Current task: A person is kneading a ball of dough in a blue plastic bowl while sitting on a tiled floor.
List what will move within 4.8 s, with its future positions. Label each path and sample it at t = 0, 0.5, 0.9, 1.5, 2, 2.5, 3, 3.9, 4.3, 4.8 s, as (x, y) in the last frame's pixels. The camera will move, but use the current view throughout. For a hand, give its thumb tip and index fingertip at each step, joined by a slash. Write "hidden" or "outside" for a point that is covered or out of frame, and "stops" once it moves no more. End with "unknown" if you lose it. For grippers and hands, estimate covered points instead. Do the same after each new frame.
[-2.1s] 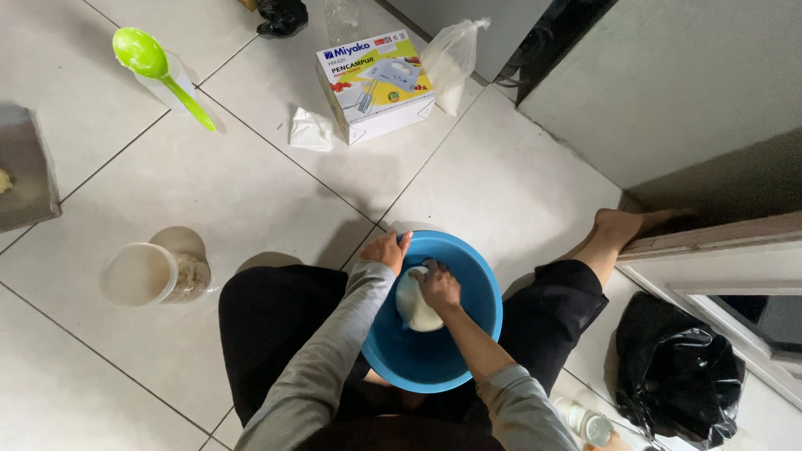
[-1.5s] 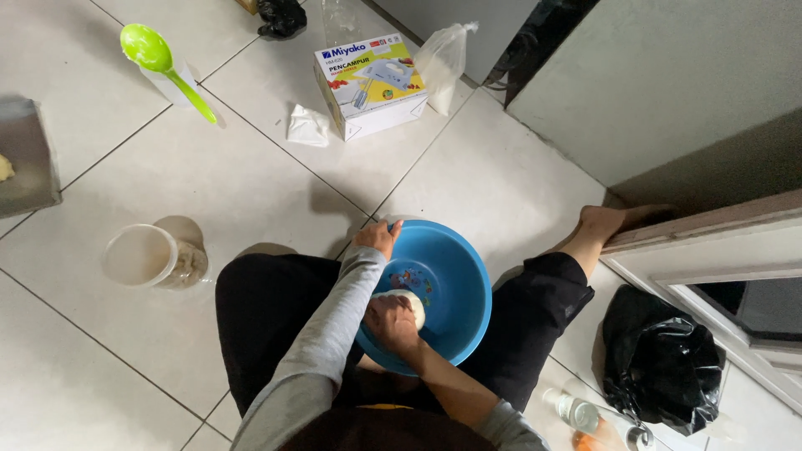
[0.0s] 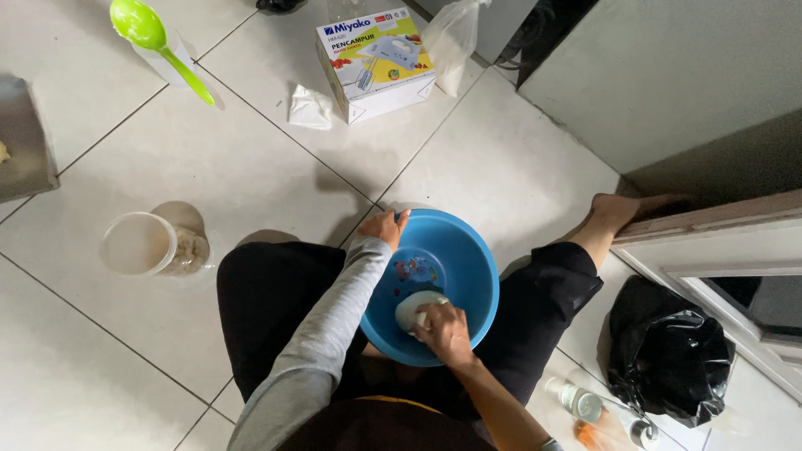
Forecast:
ball of white dough: (421, 313) (411, 300) (427, 316) (421, 278) (421, 277) (413, 269) (412, 310) (404, 296) (435, 309) (409, 291)
right hand: (411, 323)/(418, 312) (385, 300)/(402, 270) (426, 308)/(439, 288) (403, 310)/(400, 287) (427, 285)/(446, 265) (400, 264)/(415, 244) (408, 329)/(420, 311) (372, 305)/(375, 289) (439, 314)/(456, 300) (388, 273)/(404, 258)

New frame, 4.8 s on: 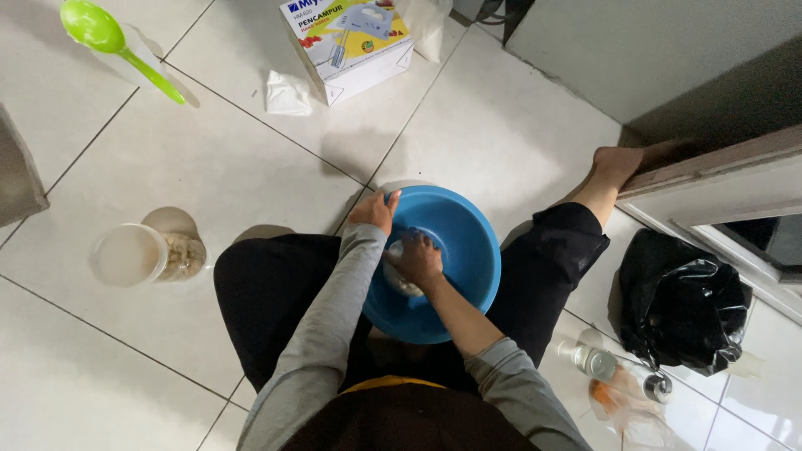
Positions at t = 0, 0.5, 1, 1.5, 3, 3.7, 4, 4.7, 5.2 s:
ball of white dough: (407, 267) (416, 291) (432, 247) (422, 263) (422, 263) (427, 266) (427, 266) (412, 273) (422, 288)
right hand: (384, 251)/(400, 234) (413, 291)/(427, 273) (414, 284)/(419, 264) (440, 237)/(441, 244) (450, 256)/(452, 245) (439, 286)/(442, 260) (425, 311)/(444, 252) (396, 270)/(408, 254) (419, 300)/(436, 288)

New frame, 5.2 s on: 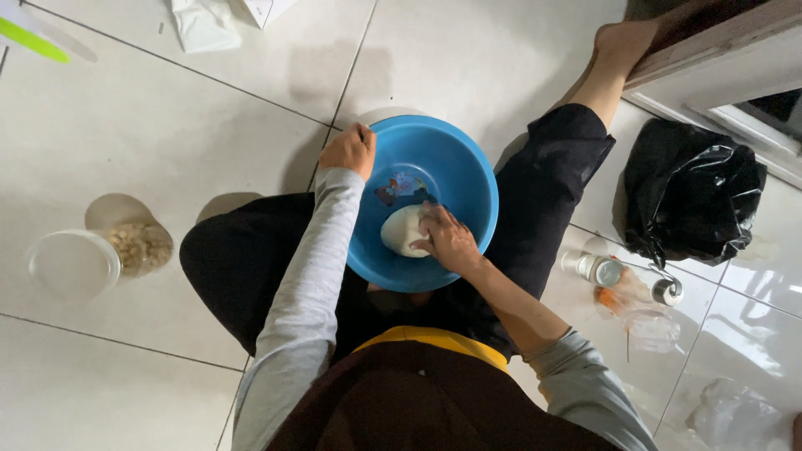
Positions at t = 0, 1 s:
left hand: (366, 126)/(360, 145) (396, 126)/(365, 132)
right hand: (408, 244)/(425, 228) (396, 265)/(402, 250)

